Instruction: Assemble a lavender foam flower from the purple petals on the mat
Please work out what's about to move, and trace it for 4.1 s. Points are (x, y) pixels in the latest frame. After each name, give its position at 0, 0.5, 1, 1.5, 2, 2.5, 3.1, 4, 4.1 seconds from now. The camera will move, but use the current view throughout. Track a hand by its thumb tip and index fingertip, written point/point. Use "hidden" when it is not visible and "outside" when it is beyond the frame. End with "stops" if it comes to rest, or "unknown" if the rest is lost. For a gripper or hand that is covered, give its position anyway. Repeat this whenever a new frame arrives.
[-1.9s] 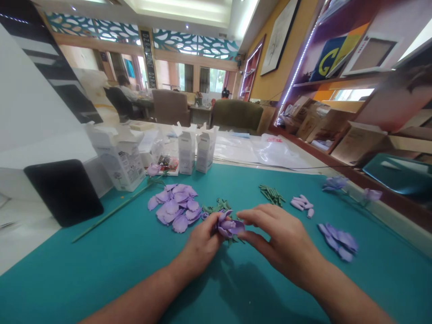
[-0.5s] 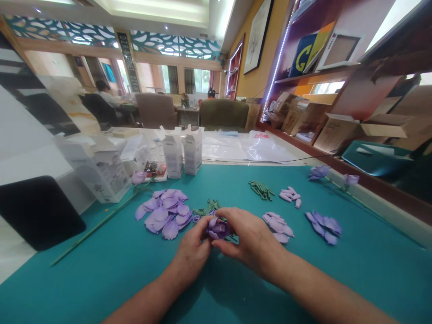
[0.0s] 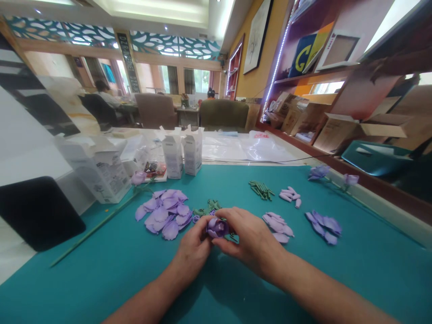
lavender foam flower head: (217, 228) (217, 226) (215, 223) (216, 225) (215, 225) (210, 215) (206, 211) (211, 213) (203, 204)
left hand: (217, 235)/(222, 222) (218, 234)/(222, 221) (221, 233)/(224, 221) (218, 233)/(223, 223) (220, 233)/(223, 221) (215, 231)/(222, 221) (210, 224)/(215, 217) (214, 225)/(218, 220) (208, 218)/(211, 213)
right hand: (218, 239)/(214, 223) (218, 238)/(213, 217) (218, 236)/(213, 209) (219, 234)/(215, 220) (217, 234)/(214, 215) (226, 213)/(221, 206) (232, 213)/(223, 211) (226, 217)/(219, 217) (223, 218)/(216, 213)

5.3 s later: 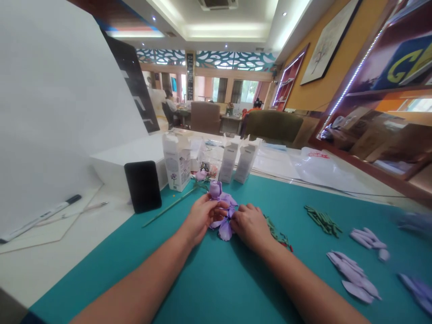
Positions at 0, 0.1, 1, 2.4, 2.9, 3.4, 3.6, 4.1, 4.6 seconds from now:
lavender foam flower head: (215, 191) (216, 190) (216, 190) (224, 194) (224, 194) (226, 195) (223, 192) (207, 182) (212, 186)
purple foam petal: hidden hidden (234, 209) (230, 207) (230, 207) (229, 208) (226, 206) (215, 196) (219, 201)
left hand: (221, 202)/(221, 198) (222, 202)/(223, 198) (221, 203)/(223, 197) (227, 204)/(230, 199) (228, 204)/(231, 198) (230, 204)/(233, 198) (226, 203)/(229, 196) (211, 196)/(213, 190) (215, 200)/(218, 192)
right hand: (234, 220)/(235, 224) (234, 220)/(235, 224) (238, 211)/(239, 216) (235, 212)/(233, 218) (235, 212)/(232, 218) (232, 214)/(229, 220) (234, 213)/(231, 211) (235, 217)/(234, 219) (239, 213)/(239, 218)

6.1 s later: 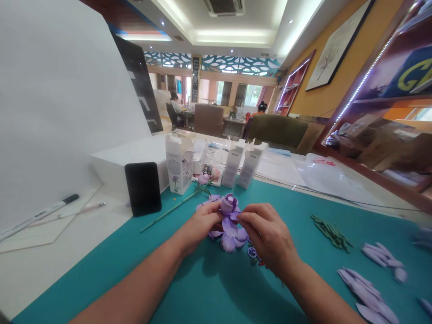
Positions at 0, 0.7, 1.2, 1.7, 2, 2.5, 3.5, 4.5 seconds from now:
lavender foam flower head: (228, 204) (231, 208) (231, 209) (224, 202) (220, 198) (212, 192) (219, 197) (221, 205)
purple foam petal: (229, 226) (230, 230) (230, 231) (226, 222) (223, 217) (218, 209) (219, 216) (219, 227)
purple foam petal: (236, 217) (235, 219) (236, 220) (236, 218) (232, 206) (225, 198) (232, 209) (238, 216)
right hand: (242, 219)/(235, 220) (241, 220)/(235, 222) (241, 220)/(235, 221) (243, 220)/(237, 222) (247, 214)/(241, 211) (238, 228)/(223, 217) (242, 220)/(236, 216) (242, 211)/(243, 214)

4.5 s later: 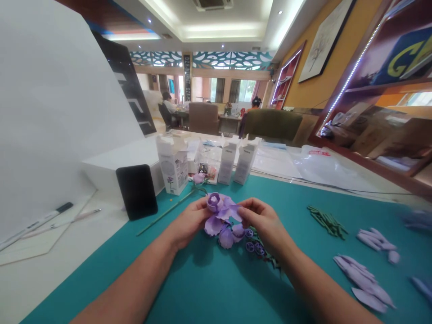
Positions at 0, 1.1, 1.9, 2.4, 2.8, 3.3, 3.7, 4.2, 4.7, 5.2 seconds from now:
lavender foam flower head: (215, 202) (217, 205) (218, 208) (219, 209) (219, 209) (221, 197) (221, 195) (221, 195) (213, 187) (212, 185)
purple foam petal: (213, 225) (215, 228) (214, 230) (214, 231) (213, 233) (209, 211) (204, 202) (204, 200) (197, 192) (194, 190)
purple foam petal: (233, 212) (230, 215) (229, 217) (229, 218) (229, 219) (230, 211) (226, 213) (223, 215) (216, 208) (214, 204)
left hand: (224, 209)/(226, 202) (226, 210)/(228, 204) (226, 212)/(230, 206) (227, 212)/(231, 207) (227, 214)/(231, 209) (222, 210)/(225, 205) (223, 207)/(224, 204) (225, 206)/(227, 203) (217, 200)/(220, 197) (213, 198)/(215, 194)
right hand: (236, 208)/(238, 210) (235, 208)/(238, 214) (235, 210)/(238, 215) (234, 211)/(238, 215) (234, 211)/(237, 214) (234, 208)/(237, 212) (228, 213)/(232, 214) (224, 217)/(230, 217) (246, 201)/(245, 202) (251, 227)/(242, 225)

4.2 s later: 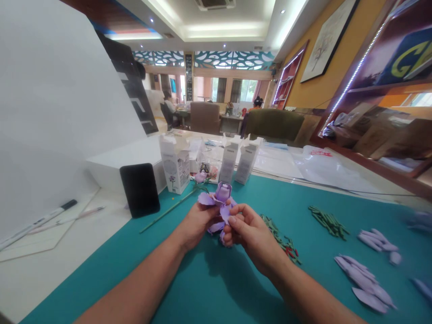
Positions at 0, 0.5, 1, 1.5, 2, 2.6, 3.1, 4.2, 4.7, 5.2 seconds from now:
lavender foam flower head: (223, 193) (216, 186) (214, 184) (214, 184) (215, 184) (216, 185) (217, 186) (225, 194) (226, 197) (226, 198)
purple foam petal: (206, 199) (199, 191) (197, 188) (197, 188) (197, 188) (198, 189) (200, 190) (206, 195) (207, 198) (207, 199)
purple foam petal: (225, 213) (218, 207) (216, 202) (217, 203) (217, 204) (218, 204) (219, 205) (224, 218) (224, 221) (224, 223)
purple foam petal: hidden hidden hidden hidden hidden hidden (232, 217) (260, 202) (244, 211) (234, 210)
left hand: (227, 205)/(229, 202) (219, 198)/(222, 196) (216, 196)/(217, 193) (216, 197)/(216, 193) (216, 198)/(216, 193) (217, 198)/(218, 195) (219, 199)/(219, 196) (225, 204)/(227, 203) (227, 208)/(228, 204) (225, 209)/(229, 203)
right hand: (227, 215)/(231, 216) (248, 200)/(247, 201) (253, 226)/(243, 224) (238, 226)/(234, 233) (239, 222)/(236, 226) (244, 218)/(232, 219) (239, 219)/(229, 220) (254, 198)/(250, 200) (243, 211)/(242, 212) (241, 212)/(240, 215)

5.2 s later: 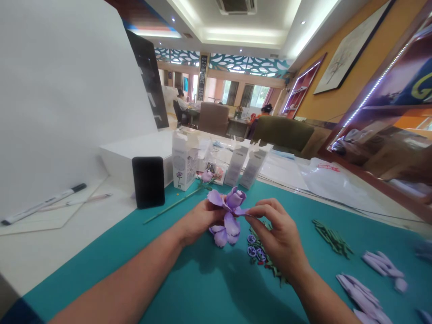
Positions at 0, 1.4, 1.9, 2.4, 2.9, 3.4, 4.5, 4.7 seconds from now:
lavender foam flower head: (234, 200) (237, 203) (236, 203) (233, 198) (234, 199) (237, 202) (240, 207) (241, 206)
purple foam petal: (215, 198) (218, 202) (217, 201) (214, 198) (215, 199) (219, 195) (222, 199) (224, 198)
left hand: (234, 211)/(236, 205) (239, 215)/(241, 208) (238, 215)/(239, 209) (235, 212)/(237, 207) (235, 214)/(235, 208) (233, 216)/(234, 208) (240, 225)/(240, 210) (240, 221)/(239, 208)
right hand: (249, 216)/(247, 218) (248, 218)/(244, 220) (247, 218)/(243, 214) (235, 228)/(233, 228) (241, 226)/(239, 220) (248, 217)/(242, 216) stops

